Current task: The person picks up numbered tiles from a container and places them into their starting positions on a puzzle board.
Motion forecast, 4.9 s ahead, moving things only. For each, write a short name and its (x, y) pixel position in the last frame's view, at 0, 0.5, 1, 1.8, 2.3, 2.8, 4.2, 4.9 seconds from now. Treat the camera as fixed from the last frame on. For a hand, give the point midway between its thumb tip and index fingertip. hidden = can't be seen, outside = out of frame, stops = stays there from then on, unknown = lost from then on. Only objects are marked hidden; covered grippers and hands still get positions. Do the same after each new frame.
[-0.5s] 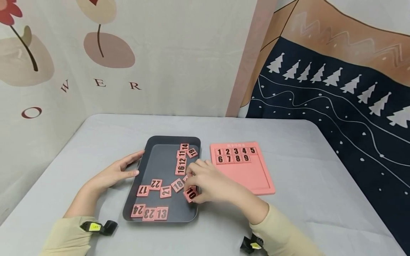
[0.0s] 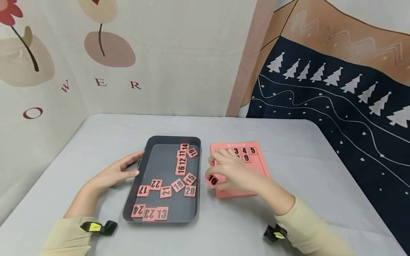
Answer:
pink number 10 tile: (213, 180) (240, 169) (253, 160) stops
right hand: (205, 185) (232, 172) (246, 163) (249, 161) (250, 158) (249, 159) (191, 154) (176, 152)

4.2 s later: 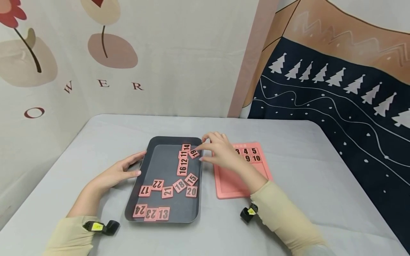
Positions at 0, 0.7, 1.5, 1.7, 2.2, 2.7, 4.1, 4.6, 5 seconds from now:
pink number 11 tile: (184, 155) (184, 154) (181, 158) (182, 158) (184, 157) (202, 157) (223, 169) stops
right hand: (192, 154) (177, 153) (175, 158) (177, 159) (181, 158) (199, 159) (218, 170) (206, 162) (187, 161)

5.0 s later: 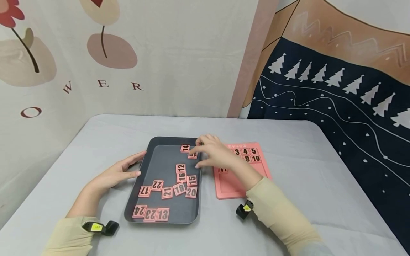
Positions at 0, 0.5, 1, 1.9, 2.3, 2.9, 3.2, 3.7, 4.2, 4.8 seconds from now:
pink number 12 tile: (181, 168) (181, 168) (180, 168) (182, 166) (196, 163) (225, 163) (233, 167) (232, 169) (232, 168) hidden
right hand: (186, 161) (177, 166) (175, 169) (178, 166) (193, 164) (222, 166) (229, 169) (229, 171) (227, 169) (214, 165)

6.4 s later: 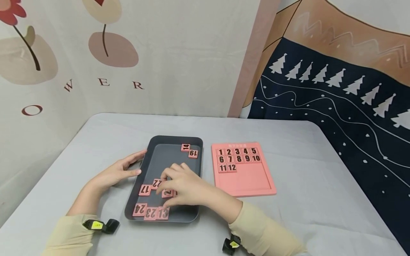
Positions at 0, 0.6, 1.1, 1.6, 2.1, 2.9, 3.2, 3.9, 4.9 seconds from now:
pink number 13 tile: (163, 213) (163, 213) (163, 213) (163, 210) (179, 193) (228, 170) (238, 165) (241, 167) hidden
right hand: (154, 202) (146, 215) (156, 214) (160, 212) (176, 195) (225, 171) (234, 166) (237, 168) (216, 167)

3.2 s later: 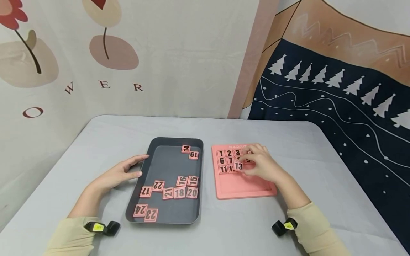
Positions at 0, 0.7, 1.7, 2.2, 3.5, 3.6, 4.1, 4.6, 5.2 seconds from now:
pink number 14 tile: (186, 149) (186, 149) (186, 149) (186, 149) (186, 150) (185, 150) (190, 145) (218, 147) (250, 162)
right hand: (234, 167) (238, 169) (217, 168) (185, 155) (181, 153) (180, 153) (186, 148) (213, 148) (244, 165)

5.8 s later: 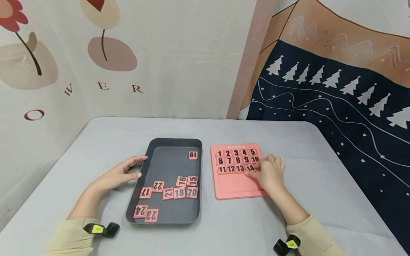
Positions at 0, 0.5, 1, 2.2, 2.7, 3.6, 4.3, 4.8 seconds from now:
pink number 15 tile: (193, 181) (193, 181) (193, 181) (192, 181) (193, 173) (243, 161) (258, 166) (257, 167)
right hand: (246, 173) (245, 170) (217, 165) (188, 184) (188, 179) (237, 164) (254, 170) (255, 168)

